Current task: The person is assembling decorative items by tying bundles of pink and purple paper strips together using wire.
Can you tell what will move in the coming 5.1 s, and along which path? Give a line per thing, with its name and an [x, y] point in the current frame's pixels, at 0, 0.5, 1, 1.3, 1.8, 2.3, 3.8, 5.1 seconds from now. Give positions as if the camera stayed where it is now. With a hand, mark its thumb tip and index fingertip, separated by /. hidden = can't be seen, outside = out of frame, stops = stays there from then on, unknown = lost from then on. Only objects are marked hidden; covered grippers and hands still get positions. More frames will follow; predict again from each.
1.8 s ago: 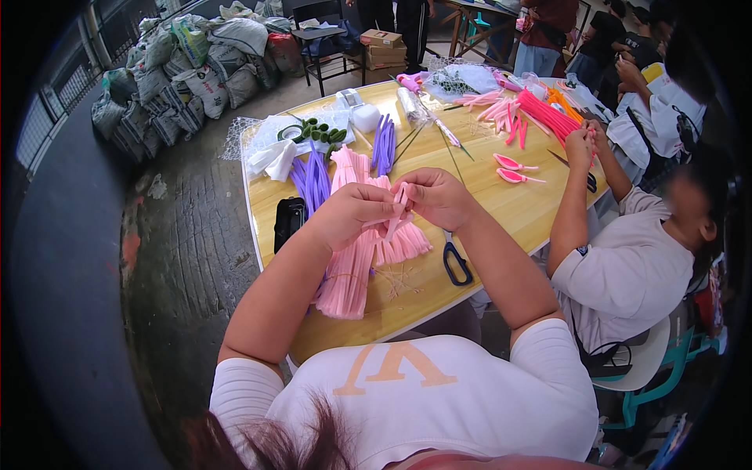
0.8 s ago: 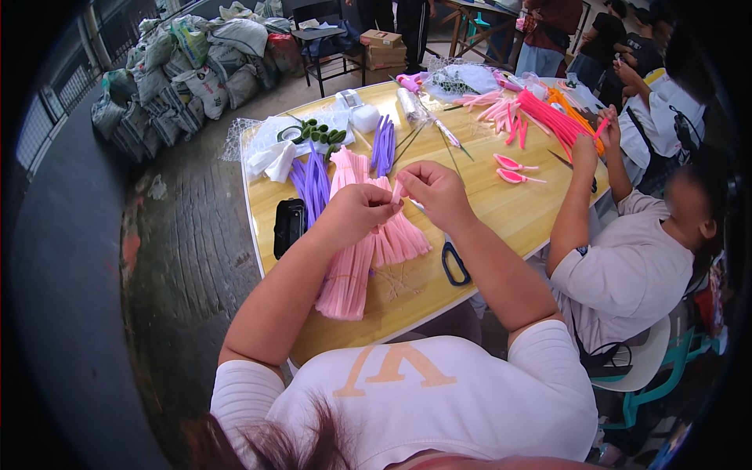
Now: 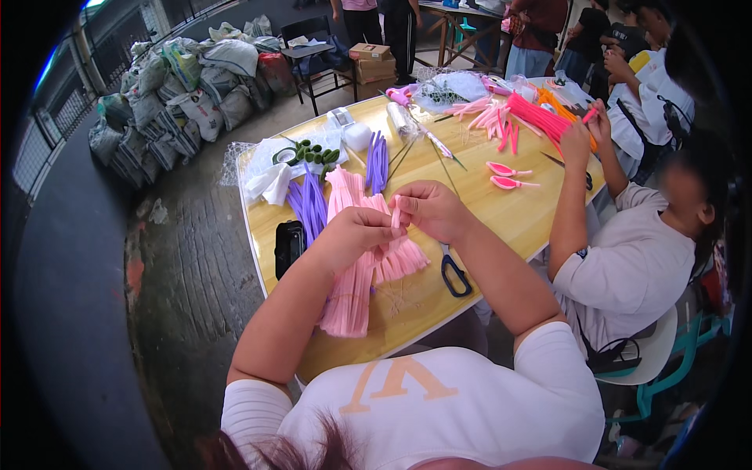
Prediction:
folded pink pipe-cleaner piece: [396, 215] [397, 203] [387, 210] [387, 209] [387, 207] [382, 209] [367, 196] [368, 197]
left hand: [398, 232]/[401, 234] [386, 218]/[389, 203] [379, 207]/[386, 198] [383, 212]/[391, 201] [386, 206]/[389, 195] [381, 205]/[377, 181] [365, 198]/[370, 195] [364, 191]/[371, 196]
right hand: [402, 199]/[389, 201] [409, 182]/[405, 182] [398, 198]/[397, 193] [395, 202]/[389, 194] [391, 207]/[386, 198] [389, 212]/[389, 205] [378, 201]/[381, 207] [384, 206]/[380, 203]

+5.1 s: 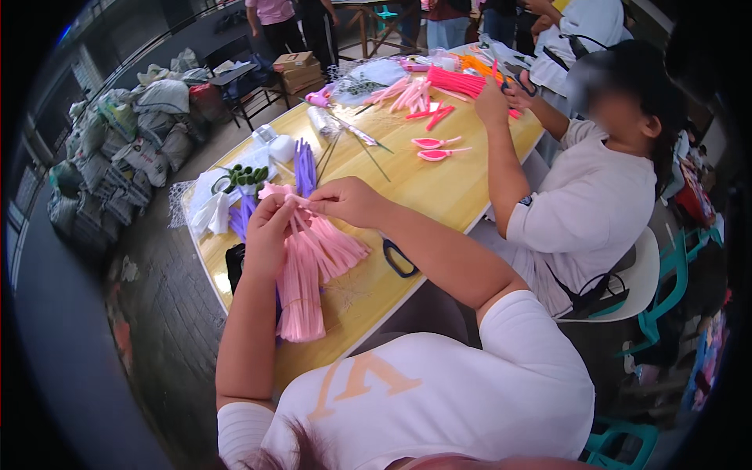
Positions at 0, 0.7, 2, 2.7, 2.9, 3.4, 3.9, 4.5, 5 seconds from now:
folded pink pipe-cleaner piece: [295, 204] [271, 201] [308, 213] stops
short pink pipe cleaner: hidden [324, 242] [306, 204] [319, 191] [323, 187] [329, 186] [326, 198] hidden hidden
left hand: [288, 200]/[296, 203] [265, 193]/[275, 199] [309, 210]/[315, 213] [316, 217]/[317, 222] [313, 217]/[315, 220] [315, 218]/[318, 218] [309, 216]/[313, 203] [304, 204]/[325, 217] [304, 205]/[320, 208]
right hand: [312, 209]/[309, 207] [320, 243]/[323, 228] [325, 207]/[317, 207] [328, 196]/[320, 192] [328, 192]/[322, 189] [329, 185]/[327, 182] [327, 194]/[318, 192] [315, 205]/[306, 199] [315, 204]/[306, 197]

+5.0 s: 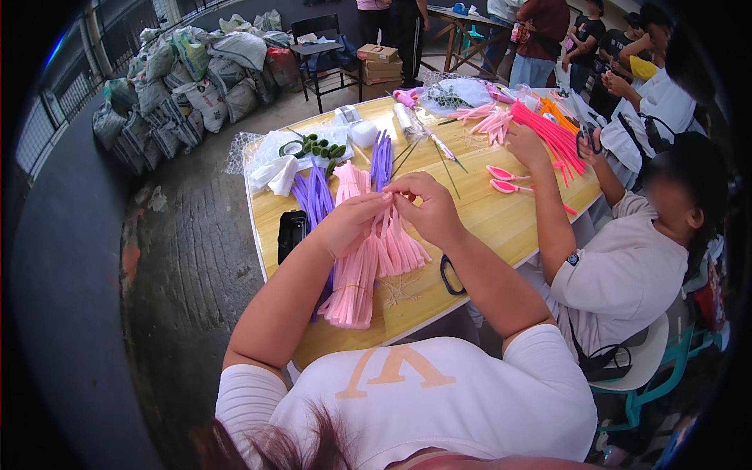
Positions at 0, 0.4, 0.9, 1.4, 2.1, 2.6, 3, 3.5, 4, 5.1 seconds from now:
folded pink pipe-cleaner piece: [388, 206] [389, 209] [395, 212] [396, 212] [394, 202] [397, 201] [400, 202] [399, 202] [403, 200] [390, 193]
left hand: [387, 194]/[401, 203] [392, 199]/[402, 208] [392, 204]/[406, 217] [396, 205]/[402, 213] [397, 208]/[390, 213] [397, 208]/[400, 220] [398, 213]/[410, 216] [396, 208]/[406, 215] [401, 212]/[410, 219] [380, 192]/[372, 210]
right hand: [397, 197]/[391, 188] [403, 198]/[395, 190] [411, 191]/[404, 186] [407, 196]/[402, 191] [406, 194]/[398, 185] [407, 190]/[399, 180] [410, 186]/[401, 177] [413, 185]/[405, 176] [417, 182]/[410, 174] [414, 188]/[403, 172]

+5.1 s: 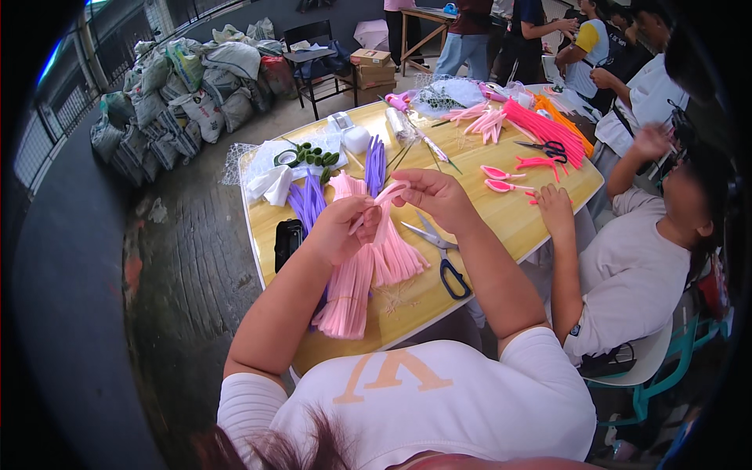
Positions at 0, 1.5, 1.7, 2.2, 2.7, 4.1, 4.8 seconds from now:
folded pink pipe-cleaner piece: [381, 200] [379, 198] [379, 198] [382, 199] [393, 203] [386, 204] [387, 214]
left hand: [370, 199]/[363, 217] [367, 198]/[360, 216] [367, 198]/[361, 215] [373, 202]/[370, 223] [377, 204]/[381, 189] [385, 210]/[386, 214] [386, 209]/[396, 217]
right hand: [404, 193]/[393, 178] [404, 190]/[397, 179] [404, 188]/[398, 180] [405, 185]/[394, 178] [417, 178]/[406, 173] [400, 197]/[391, 190] [394, 198]/[387, 193]

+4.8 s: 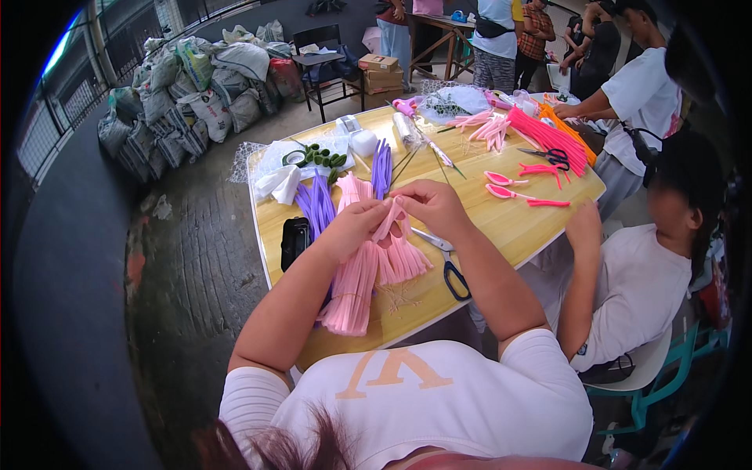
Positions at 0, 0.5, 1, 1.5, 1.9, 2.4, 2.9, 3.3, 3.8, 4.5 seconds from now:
folded pink pipe-cleaner piece: [392, 215] [392, 214] [397, 217] [394, 217] [392, 216] [392, 216] [390, 214] [392, 213] [390, 214] [358, 184]
left hand: [392, 210]/[401, 218] [400, 218]/[403, 219] [399, 217]/[399, 223] [395, 210]/[398, 218] [392, 213]/[396, 220] [394, 214]/[397, 220] [394, 210]/[397, 218] [395, 214]/[396, 221] [392, 215]/[394, 222] [351, 180]/[360, 182]
right hand: [400, 200]/[393, 195] [398, 200]/[392, 200] [400, 203]/[392, 199] [403, 205]/[395, 198] [402, 207]/[394, 200] [402, 213]/[391, 208] [398, 210]/[393, 207] [400, 207]/[395, 206] [398, 207]/[394, 208] [388, 176]/[399, 176]

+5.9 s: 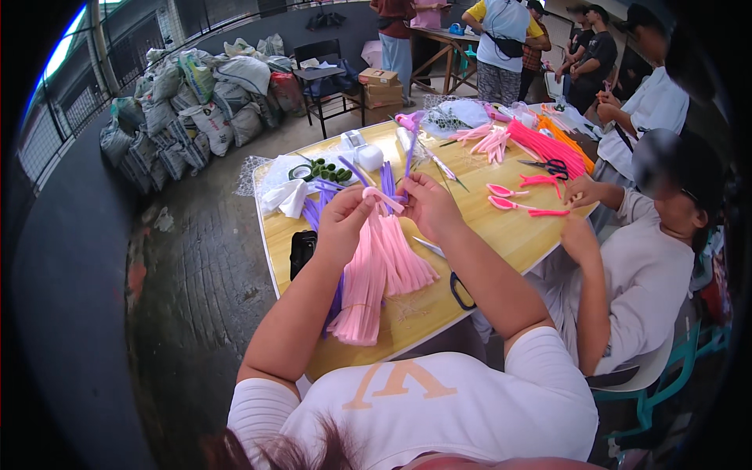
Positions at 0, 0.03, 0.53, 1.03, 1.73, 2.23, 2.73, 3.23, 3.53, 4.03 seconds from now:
folded pink pipe-cleaner piece: [376, 197] [374, 194] [351, 189] [343, 191] [355, 190] [354, 189] [353, 188] [369, 192] [376, 200] [377, 204]
purple pipe cleaner: [401, 196] [400, 196] [388, 203] [386, 204] [377, 207] [389, 203] [382, 212] [381, 209] [385, 204] [388, 197]
left hand: [368, 197]/[374, 193] [366, 196]/[372, 191] [343, 187]/[351, 184] [334, 188]/[342, 185] [351, 189]/[360, 189] [346, 189]/[358, 187] [349, 188]/[358, 186] [365, 192]/[373, 198] [374, 197]/[383, 204] [379, 202]/[391, 206]
right hand: [406, 180]/[401, 181] [410, 177]/[405, 178] [404, 193]/[391, 185] [390, 205]/[379, 204] [383, 218]/[380, 211] [389, 211]/[390, 206] [387, 220]/[385, 213] [388, 216]/[388, 206] [389, 211]/[384, 202] [389, 208]/[381, 193]

